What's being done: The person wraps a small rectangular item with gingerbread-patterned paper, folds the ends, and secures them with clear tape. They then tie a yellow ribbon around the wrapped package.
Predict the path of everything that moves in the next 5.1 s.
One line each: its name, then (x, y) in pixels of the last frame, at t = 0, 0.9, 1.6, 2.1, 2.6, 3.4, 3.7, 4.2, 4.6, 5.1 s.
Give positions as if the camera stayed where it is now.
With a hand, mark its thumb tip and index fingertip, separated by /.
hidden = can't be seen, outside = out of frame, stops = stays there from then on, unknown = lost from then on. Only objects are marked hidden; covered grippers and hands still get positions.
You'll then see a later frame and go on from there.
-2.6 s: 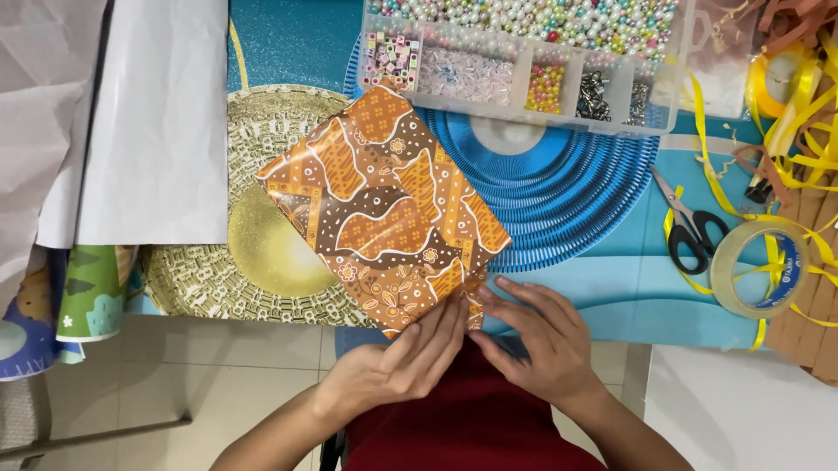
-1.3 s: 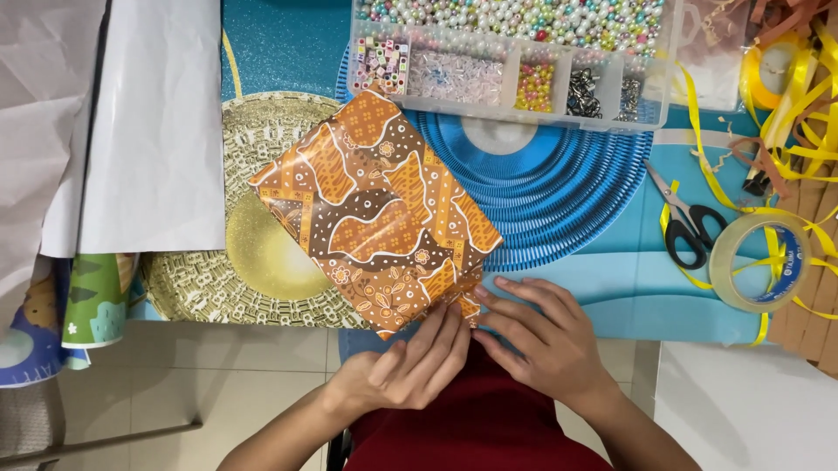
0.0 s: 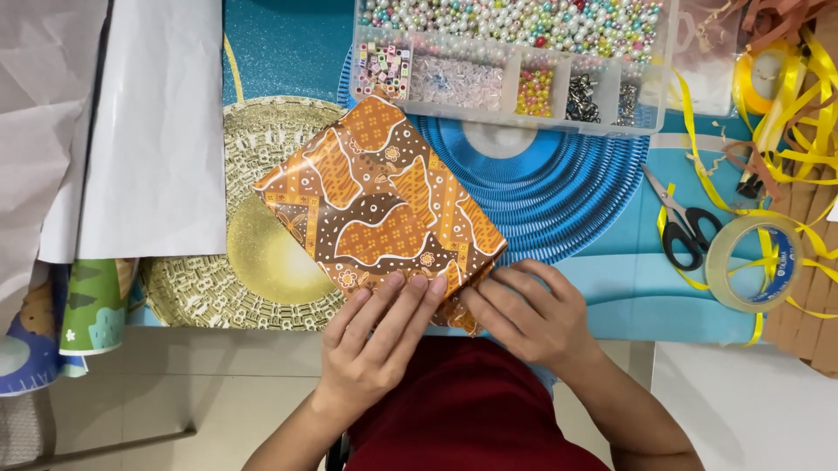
left hand: (419, 313)/(439, 285) (434, 291)/(441, 278) (432, 297)/(441, 276) (439, 296)/(445, 278) (442, 291)/(445, 280) (443, 293)/(448, 280) (443, 297)/(449, 279) (441, 299)/(445, 281) (438, 305)/(444, 280) (438, 311)/(446, 279)
right hand: (474, 294)/(466, 287) (472, 287)/(473, 290) (496, 293)/(470, 282) (509, 310)/(469, 290) (503, 305)/(473, 283) (471, 329)/(486, 298) (482, 333)/(477, 284) (504, 347)/(480, 314) (498, 347)/(486, 324) (482, 385)/(464, 348)

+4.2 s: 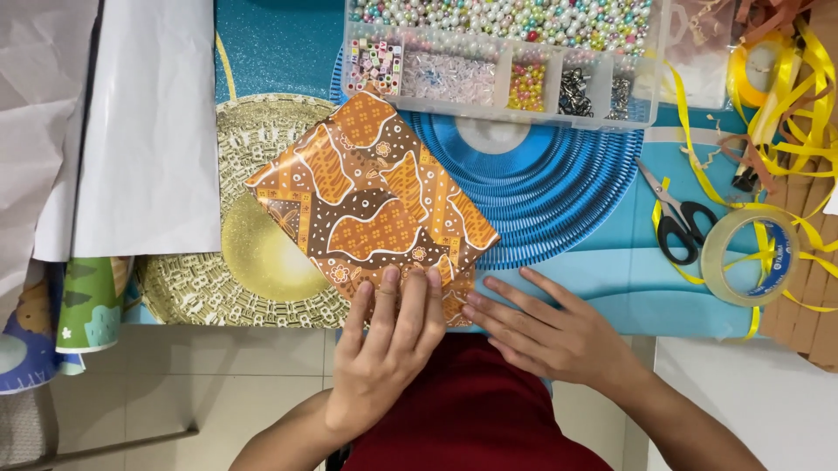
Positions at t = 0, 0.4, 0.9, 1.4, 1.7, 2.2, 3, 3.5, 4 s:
box wrapped in orange and brown patterned paper: (372, 209) (372, 210) (373, 211) (372, 211) (382, 219) (500, 225) (512, 214) stops
left hand: (430, 297)/(433, 278) (427, 302)/(433, 277) (427, 309)/(435, 276) (410, 298)/(388, 279) (392, 303)/(391, 285) (474, 310)/(511, 301) (476, 298)/(518, 289) (451, 303)/(490, 274) (467, 333)/(468, 298)
right hand: (494, 344)/(470, 311) (488, 345)/(476, 321) (471, 383)/(454, 345) (456, 335)/(446, 306) (449, 341)/(441, 326) (505, 358)/(496, 340) (504, 327)/(518, 344) (515, 312)/(522, 317) (480, 350)/(481, 345)

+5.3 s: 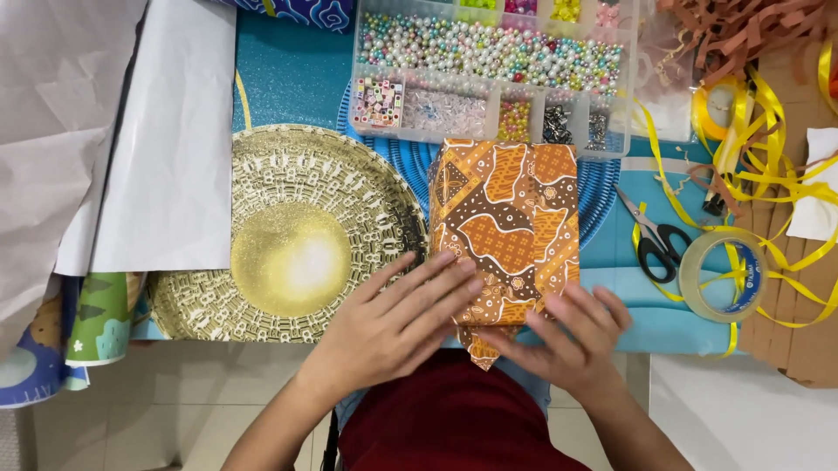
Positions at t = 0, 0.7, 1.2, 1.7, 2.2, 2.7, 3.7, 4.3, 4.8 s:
box wrapped in orange and brown patterned paper: (504, 234) (505, 235) (510, 237) (513, 239) (512, 238) (507, 230) (513, 224) (540, 233) (528, 236)
roll of clear tape: (724, 275) (724, 275) (724, 275) (724, 275) (724, 275) (724, 275) (724, 275) (754, 277) (664, 326)
left hand: (459, 324)/(480, 281) (433, 306)/(477, 278) (437, 307)/(481, 279) (439, 309)/(484, 280) (483, 302)/(495, 284) (496, 301)/(508, 282) (516, 320)/(520, 280) (569, 410)/(550, 270) (656, 430)/(685, 263)
right hand: (476, 331)/(531, 312) (498, 348)/(482, 327) (513, 361)/(500, 346) (505, 337)/(509, 345) (518, 338)/(515, 335) (518, 308)/(513, 288) (513, 323)/(510, 295) (715, 288)/(751, 278) (665, 395)/(710, 393)

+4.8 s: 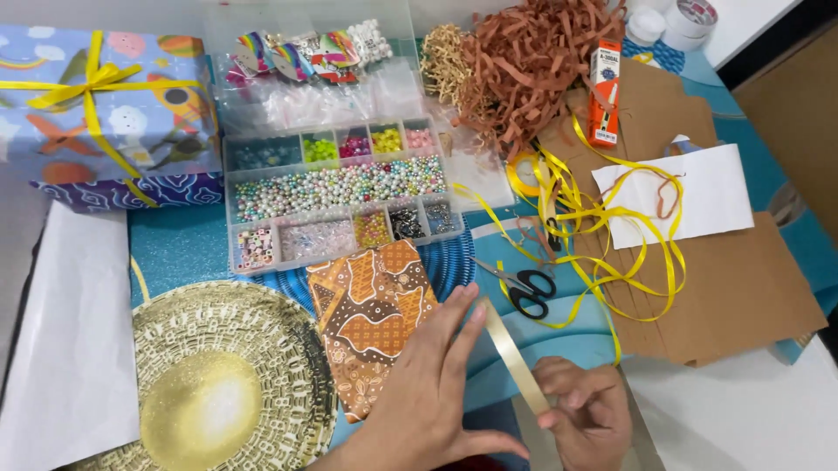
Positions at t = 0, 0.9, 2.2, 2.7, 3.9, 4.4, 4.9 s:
roll of clear tape: (513, 360) (481, 371) (484, 434) (446, 414) (423, 410) stops
black-handled scissors: (516, 284) (516, 284) (516, 284) (515, 280) (558, 389) (541, 389) (556, 389)
left hand: (530, 455)/(482, 310) (502, 417)/(500, 350) outside/(517, 383) outside/(486, 346) (469, 465)/(472, 342) (477, 467)/(479, 352) (471, 467)/(464, 337)
right hand: (541, 420)/(574, 405) (521, 403)/(520, 353) (521, 397)/(531, 393) (529, 301)/(531, 277) (565, 446)/(534, 371) (555, 412)/(520, 377) (584, 391)/(535, 375)

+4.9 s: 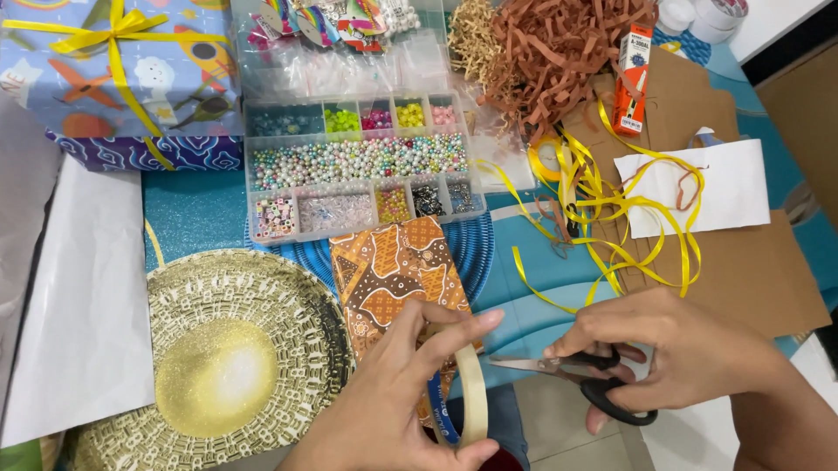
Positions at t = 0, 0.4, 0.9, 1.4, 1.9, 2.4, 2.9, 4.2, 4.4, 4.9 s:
roll of clear tape: (456, 390) (478, 381) (584, 309) (578, 281) stops
black-handled scissors: (576, 374) (554, 263) stops
small piece of clear tape: (483, 336) (471, 358) (456, 384) (442, 409) (445, 387) outside (437, 448) (484, 384) (472, 406) (442, 389)
left hand: (494, 446)/(494, 317) (459, 444)/(450, 331) outside/(459, 358) (429, 410)/(456, 379) (418, 410)/(448, 370) (418, 396)/(421, 351) (400, 381)/(429, 351) (411, 379)/(410, 366) stops
right hand: (603, 377)/(555, 360) (563, 283)/(547, 253) (610, 288)/(608, 277) (511, 394)/(493, 351) (452, 394)/(452, 394) outside/(438, 426) (451, 444)/(452, 462) (451, 416)/(494, 388) (470, 406)/(466, 393) (437, 384)/(452, 386)

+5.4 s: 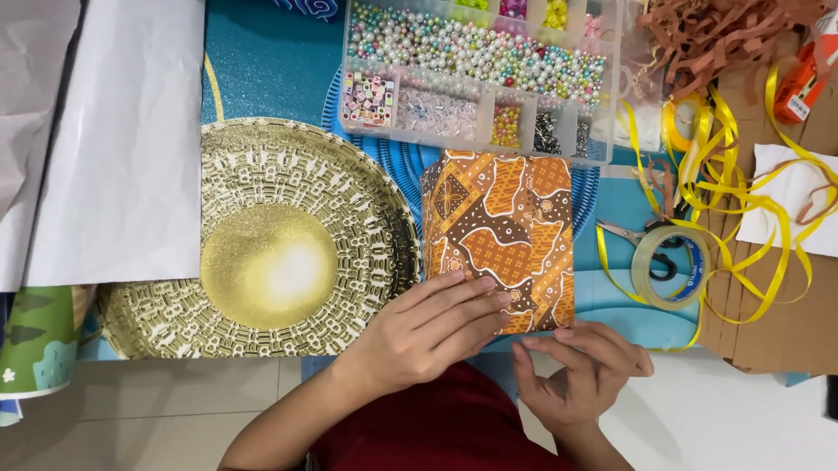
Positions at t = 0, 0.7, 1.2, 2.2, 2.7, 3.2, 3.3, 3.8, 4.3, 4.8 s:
small piece of clear tape: (517, 341) (513, 354) (518, 395) (520, 353) (516, 340) (512, 352) (511, 340) (516, 332) hidden hidden
left hand: (503, 328)/(504, 316) (501, 326)/(504, 314) (493, 325)/(505, 312) (499, 325)/(506, 310) (501, 325)/(502, 311) (504, 327)/(504, 312) (501, 331)/(501, 317) (489, 329)/(505, 312) (492, 327)/(508, 314) (506, 329)/(541, 320)
right hand: (519, 339)/(533, 339) (520, 360)/(521, 360) (522, 395)/(529, 397) (527, 357)/(532, 348) (514, 338)/(534, 339) (516, 350)/(526, 349) (513, 342)/(527, 340) (519, 332)/(531, 332) (523, 323)/(565, 276) (568, 292)/(578, 268)

